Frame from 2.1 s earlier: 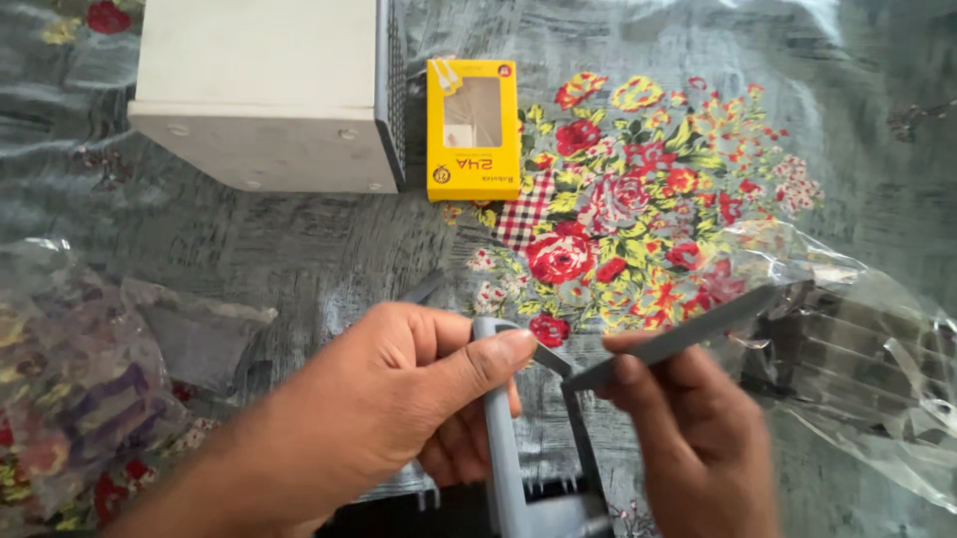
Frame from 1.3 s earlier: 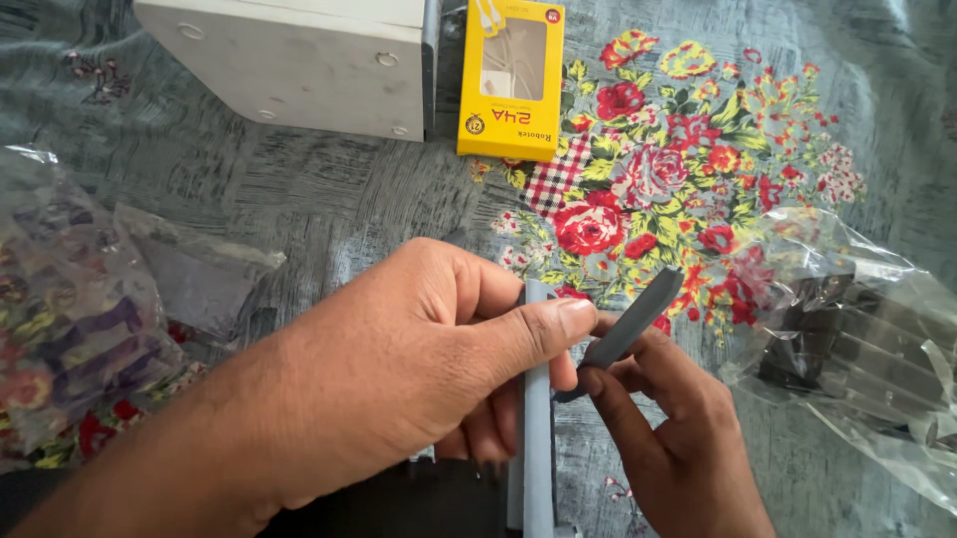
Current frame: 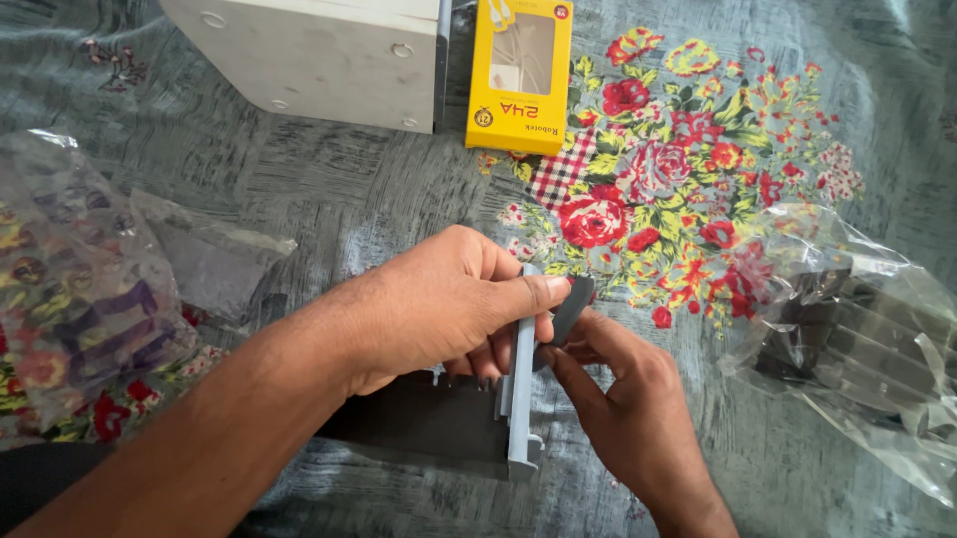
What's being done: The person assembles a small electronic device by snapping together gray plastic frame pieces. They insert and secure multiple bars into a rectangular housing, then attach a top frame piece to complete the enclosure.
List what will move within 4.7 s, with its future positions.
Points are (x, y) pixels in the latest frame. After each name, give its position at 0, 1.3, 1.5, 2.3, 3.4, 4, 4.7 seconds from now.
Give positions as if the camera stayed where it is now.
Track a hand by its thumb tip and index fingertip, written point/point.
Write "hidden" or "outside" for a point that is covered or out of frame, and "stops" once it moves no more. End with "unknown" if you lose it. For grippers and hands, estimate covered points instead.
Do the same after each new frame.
gray plastic frame with black panel: (514, 426) (513, 420) (512, 422) (476, 399) (484, 413) (487, 444) (504, 440)
gray plastic slat: (565, 317) (554, 316) (550, 314) (506, 301) (524, 322) (510, 307) (600, 356)
left hand: (564, 282)/(533, 343) (565, 279)/(533, 340) (561, 278)/(533, 341) (519, 265)/(511, 261) (521, 289)/(512, 286) (511, 320)/(483, 306) (535, 305)/(550, 270)
right hand: (550, 358)/(555, 328) (541, 360)/(548, 335) (539, 362)/(544, 329) (523, 372)/(528, 290) (514, 342)/(537, 308) (518, 335)/(533, 316) (572, 342)/(587, 329)

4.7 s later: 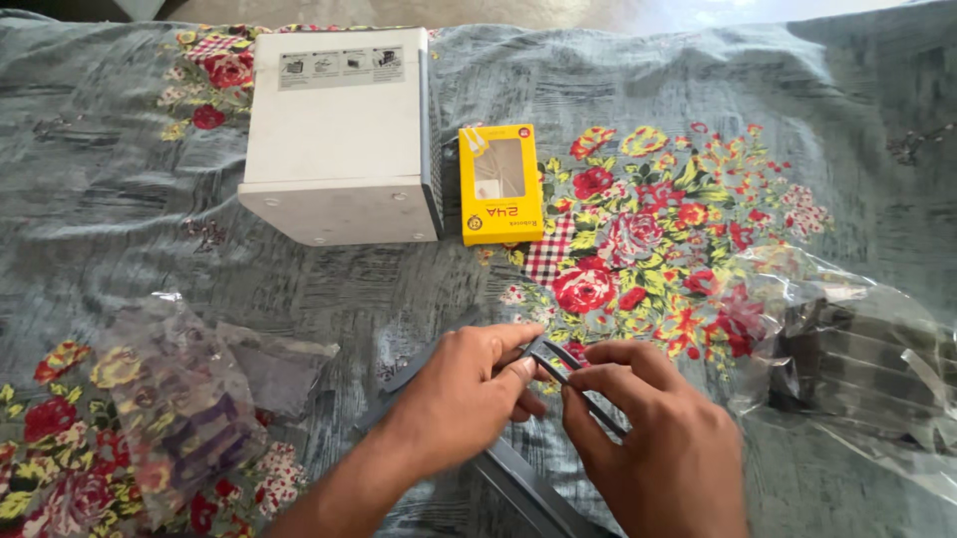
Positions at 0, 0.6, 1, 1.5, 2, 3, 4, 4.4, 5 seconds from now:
gray plastic frame with black panel: (520, 486) (547, 468) (544, 469) (544, 467) (541, 466) (542, 468) (538, 473) (545, 469) (533, 507)
gray plastic slat: (589, 400) (596, 380) (597, 380) (596, 379) (595, 381) (605, 387) (606, 393) (591, 391) (555, 390)
left hand: (529, 363)/(545, 329) (535, 346)/(534, 326) (535, 346)/(534, 323) (542, 345)/(540, 327) (539, 349)/(544, 336) (550, 352)/(556, 329) (552, 360)/(563, 341) (538, 353)/(548, 343) (493, 375)/(512, 356)
right hand: (563, 391)/(574, 378) (568, 369)/(579, 358) (566, 361)/(579, 356) (570, 361)/(582, 354) (572, 368)/(581, 361) (572, 371)/(589, 365) (578, 391)/(589, 382) (572, 383)/(587, 380) (542, 391)/(562, 390)

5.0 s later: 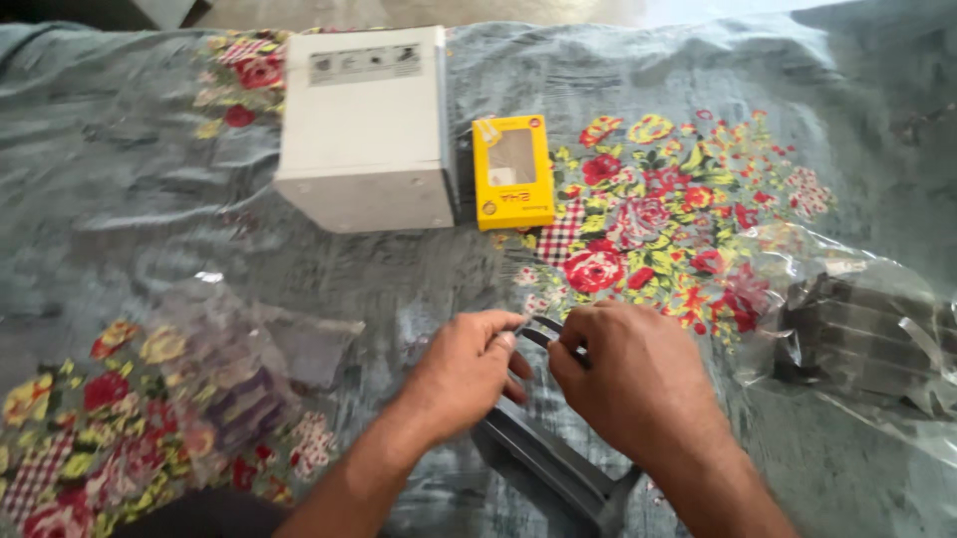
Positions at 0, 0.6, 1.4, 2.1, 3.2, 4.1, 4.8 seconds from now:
gray plastic frame with black panel: (546, 460) (554, 437) (557, 434) (566, 432) stops
gray plastic slat: (568, 350) (531, 345) (535, 346) (547, 344) (552, 345) hidden (534, 337)
left hand: (509, 339)/(526, 325) (503, 353)/(524, 355) (503, 349)/(524, 344) (525, 338)/(531, 349) (526, 338)/(536, 356) stops
right hand: (557, 349)/(574, 350) (542, 350)/(564, 353) (546, 355)/(563, 353) (538, 357)/(566, 346) (537, 348)/(548, 341) (537, 345)/(550, 343) (545, 329)/(557, 335)

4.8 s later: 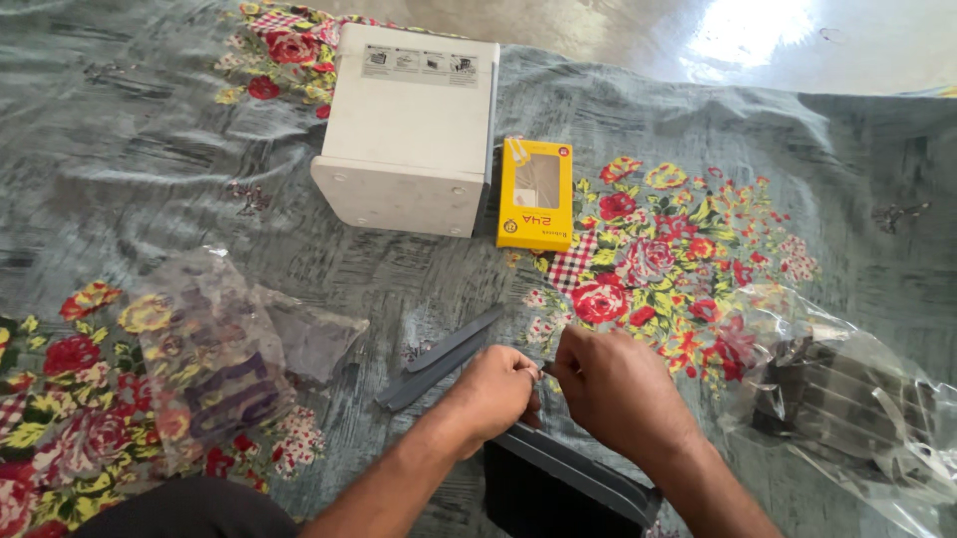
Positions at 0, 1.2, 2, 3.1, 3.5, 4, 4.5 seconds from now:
gray plastic slat: (550, 369) (575, 379) (583, 384) (583, 387) (563, 384) stops
left hand: (538, 370)/(542, 390) (536, 375)/(543, 389) (537, 375)/(550, 385) (544, 385)/(551, 400) (544, 387)/(558, 397) (544, 386)/(554, 401) (545, 386)/(552, 406)
right hand: (562, 363)/(573, 369) (556, 376)/(558, 372) (559, 384)/(561, 375) (570, 383)/(577, 381) stops

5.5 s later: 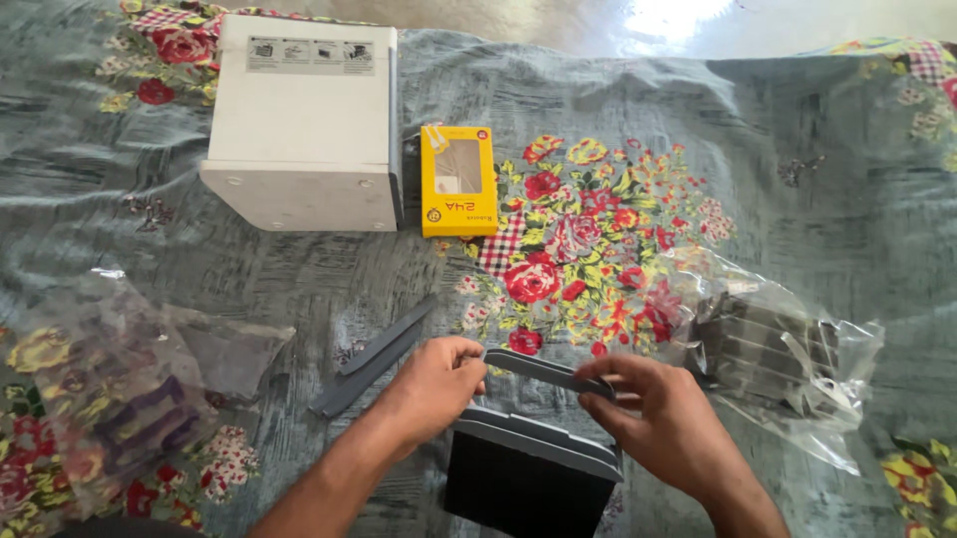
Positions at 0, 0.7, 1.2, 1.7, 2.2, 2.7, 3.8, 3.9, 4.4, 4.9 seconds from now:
gray plastic frame with black panel: (535, 442) (543, 456) (544, 424) (548, 407) (546, 407) (585, 415) (586, 411) (586, 412) (576, 414) (574, 416)
gray plastic slat: (547, 374) (548, 382) (567, 337) (557, 318) (556, 315) (620, 330) (612, 322) (613, 322) (604, 323) (604, 324)
left hand: (481, 366)/(491, 367) (486, 375)/(489, 348) (492, 333)/(491, 293) (486, 324)/(483, 285) (485, 322)/(487, 282) (610, 334)/(603, 317) (583, 319)/(587, 316) (583, 318)/(583, 320) (566, 324)/(575, 324) (570, 325)/(579, 321)
right hand: (582, 400)/(584, 376) (590, 405)/(604, 379) (640, 335)/(630, 318) (638, 336)/(608, 356) (620, 348)/(605, 347) (623, 347)/(606, 344) (627, 350)/(635, 325) (628, 351)/(635, 326) (619, 349)/(639, 319) (628, 351)/(639, 319)

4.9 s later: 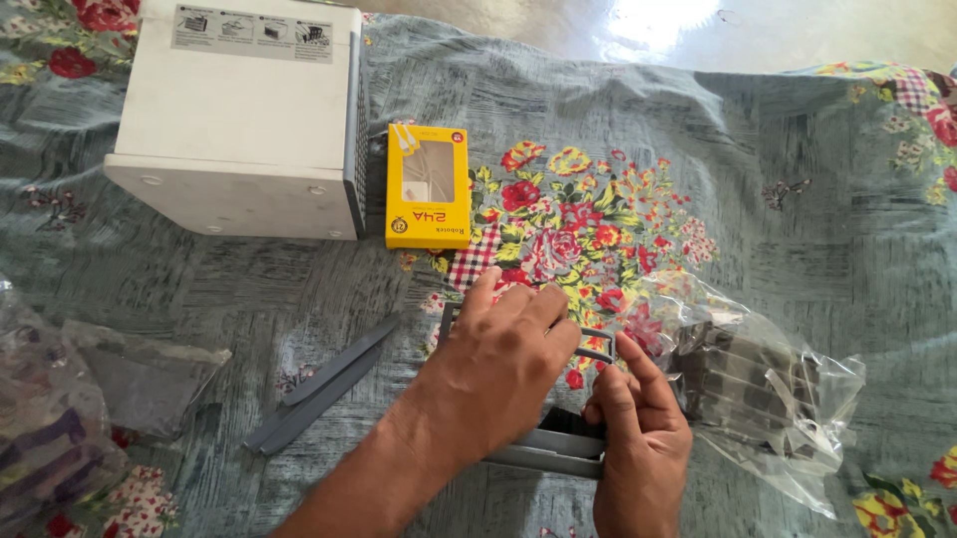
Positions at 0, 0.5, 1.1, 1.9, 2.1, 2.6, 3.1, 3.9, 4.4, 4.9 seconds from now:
gray plastic frame with black panel: (547, 447) (546, 447) (542, 449) (505, 447) (471, 453) (441, 448) (453, 448) (489, 465) stops
gray plastic slat: (586, 354) (584, 354) (576, 354) (517, 343) (487, 346) (434, 325) (440, 331) hidden hidden hidden
left hand: (547, 354)/(557, 350) (568, 353)/(552, 349) (566, 364)/(561, 345) (438, 349)/(426, 303) (426, 343)/(423, 308) (402, 362)/(399, 315) (409, 356)/(407, 312) (445, 368)/(446, 318) (450, 360)/(451, 319) (453, 359)/(452, 320)
right hand: (608, 377)/(619, 340) (611, 375)/(617, 339) (611, 375)/(614, 339) (587, 368)/(605, 338) (529, 366)/(547, 332) (461, 345)/(459, 338) (455, 349)/(459, 341) (468, 345)/(481, 344) (470, 354)/(478, 345) (473, 354)/(481, 345)

